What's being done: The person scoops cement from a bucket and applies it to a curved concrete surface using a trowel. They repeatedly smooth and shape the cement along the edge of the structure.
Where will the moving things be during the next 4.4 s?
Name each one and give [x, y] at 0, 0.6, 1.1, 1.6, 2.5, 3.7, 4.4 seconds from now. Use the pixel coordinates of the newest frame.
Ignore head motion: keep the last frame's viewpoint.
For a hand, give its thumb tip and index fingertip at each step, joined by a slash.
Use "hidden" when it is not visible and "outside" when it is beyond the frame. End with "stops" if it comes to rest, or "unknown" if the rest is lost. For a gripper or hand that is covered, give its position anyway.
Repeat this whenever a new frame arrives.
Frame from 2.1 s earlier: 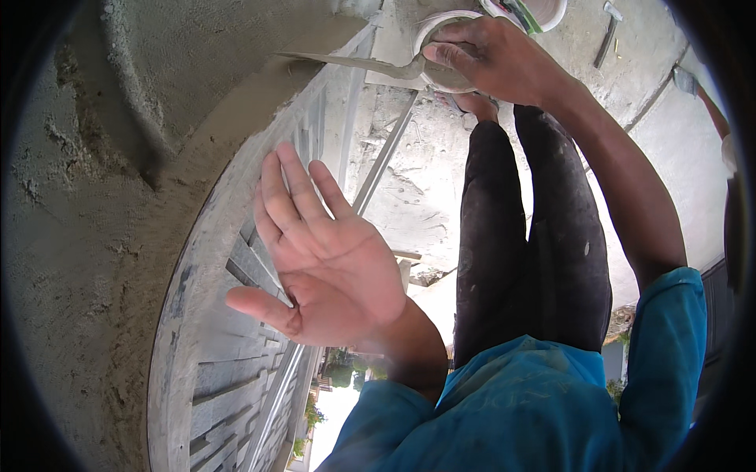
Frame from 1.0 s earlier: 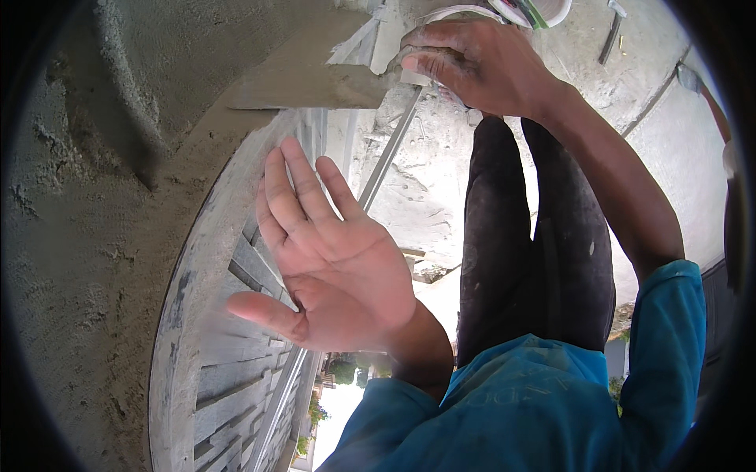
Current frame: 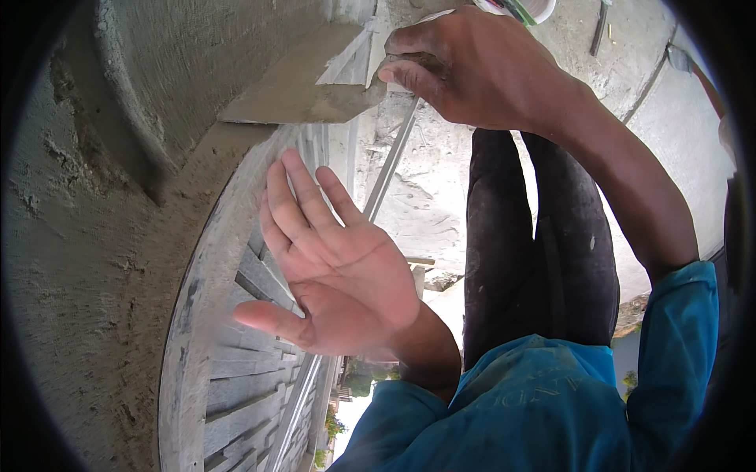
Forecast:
cement-covered metal trowel with wooden handle: [325, 103] [347, 67] [359, 56] [326, 113] [313, 136] [287, 182] [438, 66]
right hand: [401, 76]/[413, 58] [427, 41]/[444, 54] [427, 27]/[421, 29] [412, 73]/[414, 69] [409, 96]/[425, 80] [387, 132]/[399, 95] [533, 83]/[529, 89]

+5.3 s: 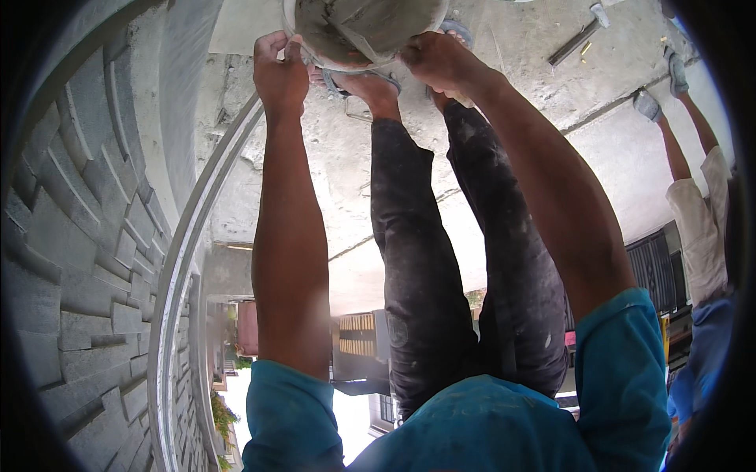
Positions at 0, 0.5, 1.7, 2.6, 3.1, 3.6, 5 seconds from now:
cement-covered metal trowel with wooden handle: [369, 32] [379, 114] hidden hidden hidden hidden hidden
left hand: [296, 38]/[286, 36] [231, 117]/[234, 93] unknown
right hand: [407, 59]/[413, 53] [500, 184]/[445, 158] unknown

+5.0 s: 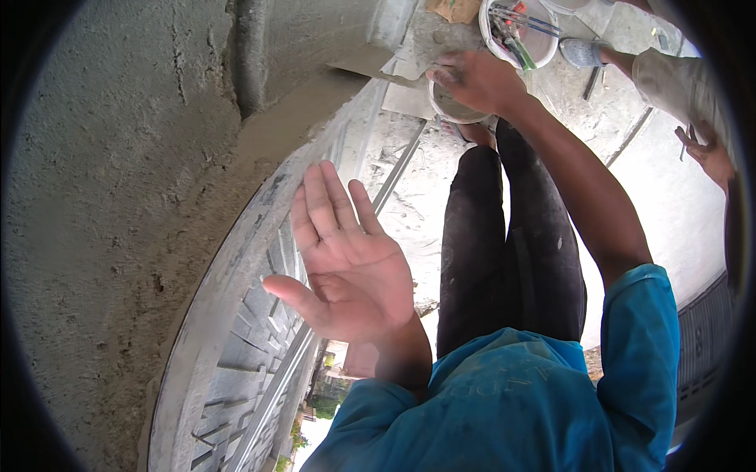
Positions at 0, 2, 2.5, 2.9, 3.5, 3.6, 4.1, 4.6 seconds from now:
cement-covered metal trowel with wooden handle: [387, 76] [312, 234] [479, 86] [329, 148] [400, 122] [378, 140] [431, 80] [400, 107]
right hand: [435, 76]/[440, 71] [441, 268]/[437, 222] [522, 231]/[527, 193] [394, 240]/[393, 201] [471, 185]/[465, 153] [466, 205]/[460, 169] [502, 174]/[501, 135] [476, 137]/[473, 103]

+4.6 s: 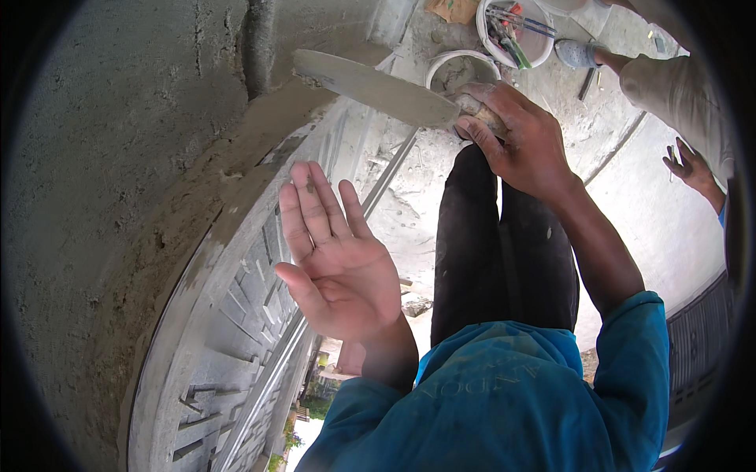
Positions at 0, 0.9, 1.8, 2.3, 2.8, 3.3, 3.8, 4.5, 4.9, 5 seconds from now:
cement-covered metal trowel with wooden handle: [395, 96] [362, 105] [515, 115] [471, 86] [456, 89] [492, 115] [352, 139] [274, 314] [353, 124] [337, 129]
right hand: [466, 125]/[464, 92] [435, 100]/[439, 87] [552, 147]/[560, 142] [490, 107]/[495, 111] [482, 96]/[485, 93] [536, 159]/[525, 144] [451, 171]/[452, 119] [449, 335]/[440, 268] [438, 125]/[442, 97] [427, 126]/[432, 103]

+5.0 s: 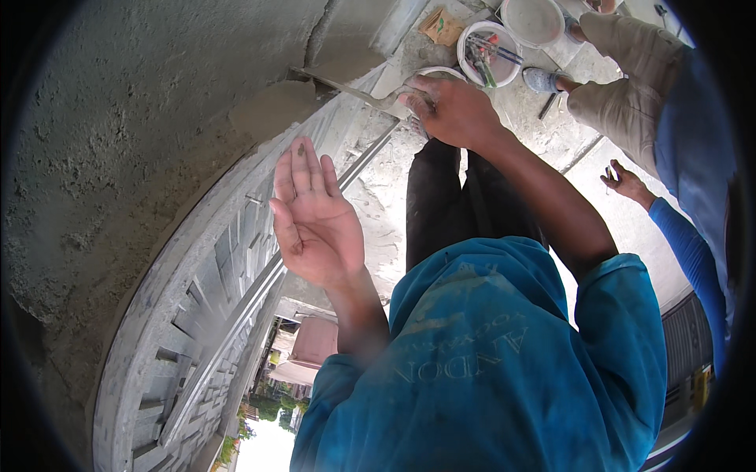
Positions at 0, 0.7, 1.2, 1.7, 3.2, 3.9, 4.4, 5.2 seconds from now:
cement-covered metal trowel with wooden handle: [357, 93] [313, 127] [274, 180] [376, 113] [342, 118] [327, 110] [273, 174] [345, 91]
left hand: [266, 203]/[287, 149] [247, 209]/[290, 142] [254, 200]/[268, 145] [249, 201]/[290, 142] [244, 203]/[289, 139] [244, 204]/[290, 137] [238, 209]/[274, 136] [239, 206]/[287, 137]
right hand: [410, 97]/[414, 89] [393, 140]/[400, 118] [380, 192]/[386, 156] [427, 128]/[438, 111] [412, 120]/[414, 96] [400, 117]/[401, 92] [373, 177]/[389, 135] [393, 104]/[405, 82]

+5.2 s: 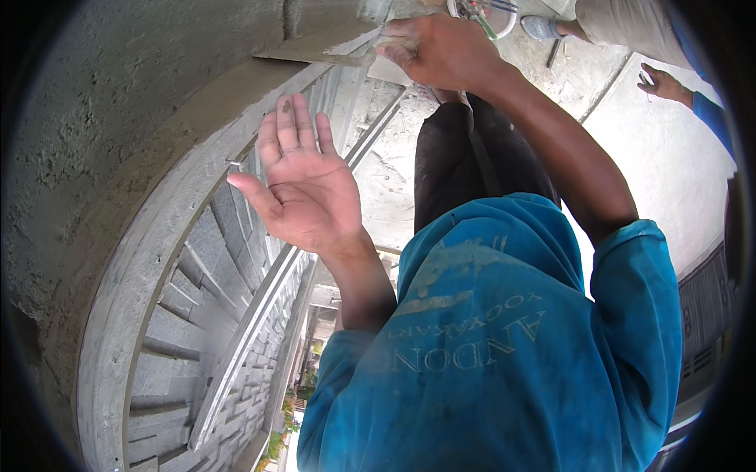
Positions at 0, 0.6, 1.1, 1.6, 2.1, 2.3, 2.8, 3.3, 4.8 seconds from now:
cement-covered metal trowel with wooden handle: [328, 50] [270, 102] [343, 44] [313, 61] [346, 37] [336, 39] [301, 68] [267, 89] [244, 113]
right hand: [383, 52]/[392, 30] [362, 81]/[370, 42] [398, 41]/[407, 19] [393, 51]/[403, 40] [406, 35]/[424, 29] [400, 41]/[412, 33] [390, 47]/[391, 35] [382, 63]/[406, 66] [355, 91]/[355, 55]

